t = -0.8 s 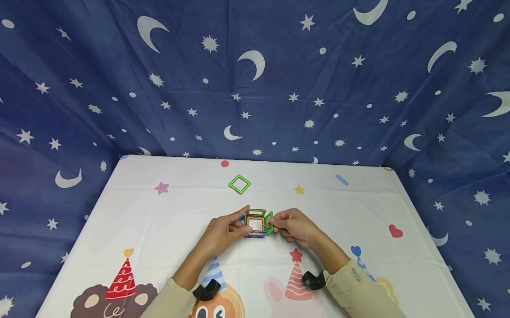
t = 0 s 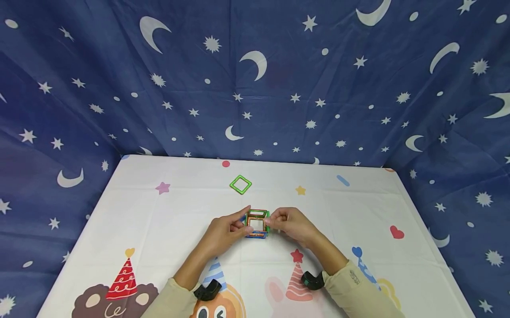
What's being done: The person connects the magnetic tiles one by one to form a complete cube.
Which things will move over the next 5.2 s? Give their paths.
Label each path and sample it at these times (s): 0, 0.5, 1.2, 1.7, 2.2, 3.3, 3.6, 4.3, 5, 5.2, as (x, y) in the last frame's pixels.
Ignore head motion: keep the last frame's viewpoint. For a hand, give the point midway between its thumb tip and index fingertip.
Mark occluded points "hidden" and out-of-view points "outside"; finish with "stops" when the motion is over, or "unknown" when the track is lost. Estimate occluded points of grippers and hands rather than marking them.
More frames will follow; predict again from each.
green square magnetic tile: (241, 185) (241, 185) (241, 185) (241, 185) (241, 184) (248, 180) (259, 190) (262, 215) (257, 219) (258, 219)
right hand: (267, 224) (264, 224) (265, 220) (264, 198) (246, 178) (256, 182) (267, 193) (270, 219) (265, 224) (267, 222)

